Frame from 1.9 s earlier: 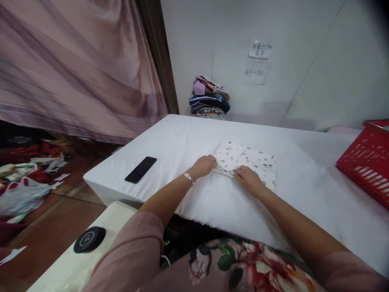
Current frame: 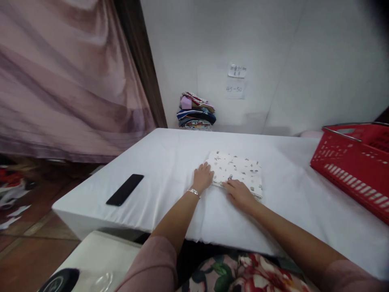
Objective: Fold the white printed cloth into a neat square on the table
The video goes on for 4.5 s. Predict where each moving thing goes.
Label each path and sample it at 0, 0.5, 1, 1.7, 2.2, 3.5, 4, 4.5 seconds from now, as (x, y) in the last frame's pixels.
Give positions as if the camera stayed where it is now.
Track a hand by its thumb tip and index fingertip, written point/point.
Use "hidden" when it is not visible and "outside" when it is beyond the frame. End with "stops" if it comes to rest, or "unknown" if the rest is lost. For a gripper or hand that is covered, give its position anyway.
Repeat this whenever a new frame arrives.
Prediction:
white printed cloth: (235, 172) (231, 172) (233, 172) (233, 173) (234, 175) (239, 191) (240, 188) (240, 187)
left hand: (212, 172)/(211, 167) (212, 171)/(211, 166) (216, 167)/(213, 163) (220, 162)/(215, 155) (220, 162)/(214, 155) (222, 187)/(224, 186) (211, 174)/(210, 174) (210, 170)/(210, 175)
right hand: (230, 192)/(222, 184) (244, 183)/(243, 171) (242, 181)/(245, 176) (240, 169)/(243, 163) (241, 161)/(243, 159) (240, 182)/(237, 176) (213, 179)/(216, 178) (214, 179)/(213, 180)

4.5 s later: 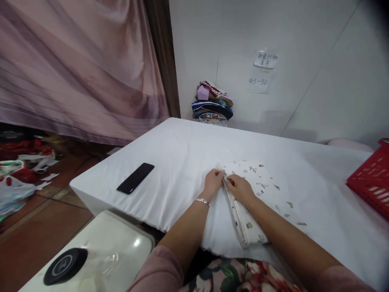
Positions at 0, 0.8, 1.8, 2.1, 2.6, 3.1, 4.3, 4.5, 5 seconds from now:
white printed cloth: (257, 197) (258, 199) (272, 169) stops
left hand: (223, 172)/(222, 176) (228, 169)/(223, 165) (240, 178)/(237, 181) (241, 181)/(239, 184) (243, 181)/(240, 184) (243, 180)/(242, 185) (243, 183)/(245, 185) (240, 181)/(240, 183) (241, 184)/(241, 187)
right hand: (228, 182)/(226, 184) (286, 212)/(290, 203) (250, 181)/(248, 183) (247, 182)/(244, 182) (250, 180)/(247, 184) (247, 184)/(246, 183) (249, 183)/(247, 183) (254, 181)/(251, 179) (249, 184)/(244, 182)

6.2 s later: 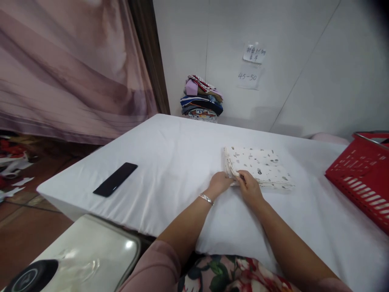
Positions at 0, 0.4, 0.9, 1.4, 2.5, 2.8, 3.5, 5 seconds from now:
left hand: (233, 179)/(229, 183) (229, 178)/(226, 179) (229, 173)/(225, 173) (228, 174)/(225, 172) (230, 177)/(226, 171) (230, 179)/(226, 172) (232, 180)/(228, 173) (225, 149)/(227, 149)
right hand: (239, 178)/(236, 173) (234, 180)/(230, 177) (232, 181)/(227, 177) (264, 185)/(261, 175) (291, 183)/(287, 176) (291, 184)/(288, 175) (229, 154)/(230, 149) (233, 155)/(231, 151)

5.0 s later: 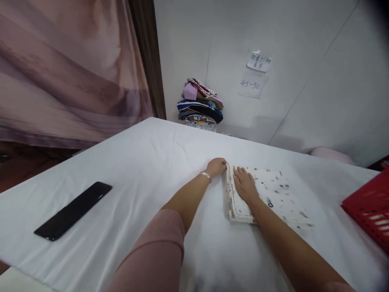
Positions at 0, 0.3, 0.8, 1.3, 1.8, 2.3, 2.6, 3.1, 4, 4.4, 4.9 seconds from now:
white printed cloth: (266, 194) (266, 194) (266, 194) (258, 192) (256, 191) (249, 190) (250, 191) (254, 191) (250, 189) (256, 191) (264, 202)
left hand: (225, 167)/(228, 166) (222, 167)/(227, 163) (223, 168)/(228, 166) (216, 166)/(221, 164) (232, 176)/(233, 168) (227, 181)/(229, 174) (226, 182)/(230, 175) (226, 182)/(230, 175) (227, 182)/(230, 175) (227, 179)/(227, 170) (224, 206)/(227, 200)
right hand: (235, 176)/(233, 170) (236, 176)/(232, 171) (236, 177)/(233, 171) (227, 178)/(225, 170) (227, 179)/(225, 168) (256, 174)/(257, 167) (256, 175)/(257, 168) (238, 172)/(240, 163) (264, 181)/(265, 173) (284, 193)/(288, 188) (292, 213)/(294, 213)

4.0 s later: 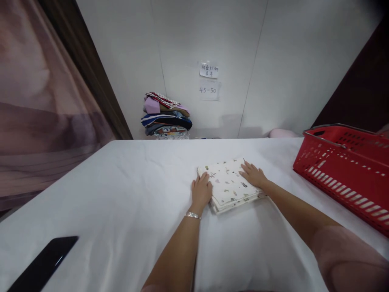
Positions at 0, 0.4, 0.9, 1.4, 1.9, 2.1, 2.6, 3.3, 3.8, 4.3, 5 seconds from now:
white printed cloth: (230, 182) (235, 182) (242, 188) (252, 198) stops
left hand: (208, 183)/(210, 176) (208, 180)/(206, 172) (211, 205)/(212, 199) (220, 221)/(215, 217) (219, 220)/(217, 219) (219, 220)/(216, 219) (219, 219)/(216, 218) (217, 220)/(217, 221) (216, 219)/(220, 220) stops
right hand: (239, 171)/(239, 164) (255, 175)/(258, 170) (264, 189)/(266, 188) (251, 204)/(245, 198) (227, 215)/(222, 210) (225, 213)/(222, 213) (225, 219)/(218, 213) (227, 217)/(219, 213) (223, 221)/(219, 215) (223, 218)/(220, 215) (227, 217)/(221, 214)

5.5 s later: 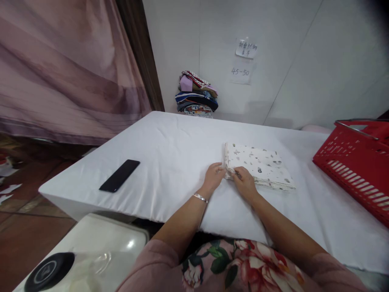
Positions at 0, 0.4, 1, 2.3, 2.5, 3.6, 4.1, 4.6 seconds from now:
white printed cloth: (257, 165) (257, 165) (257, 164) (256, 166) (257, 165) (253, 165) (255, 165) (266, 169)
left hand: (225, 171)/(226, 173) (229, 177)/(226, 180) (223, 174)/(226, 175) (227, 175)/(226, 173) (227, 176)/(225, 173) (227, 173)/(224, 173) (226, 175)/(223, 173) (258, 186)/(252, 188)
right hand: (233, 173)/(231, 172) (234, 173)/(232, 173) (235, 173)/(233, 170) (233, 177)/(231, 170) (236, 174)/(233, 169) (289, 184)/(284, 179) (280, 178)/(281, 175) (293, 166)/(297, 164)

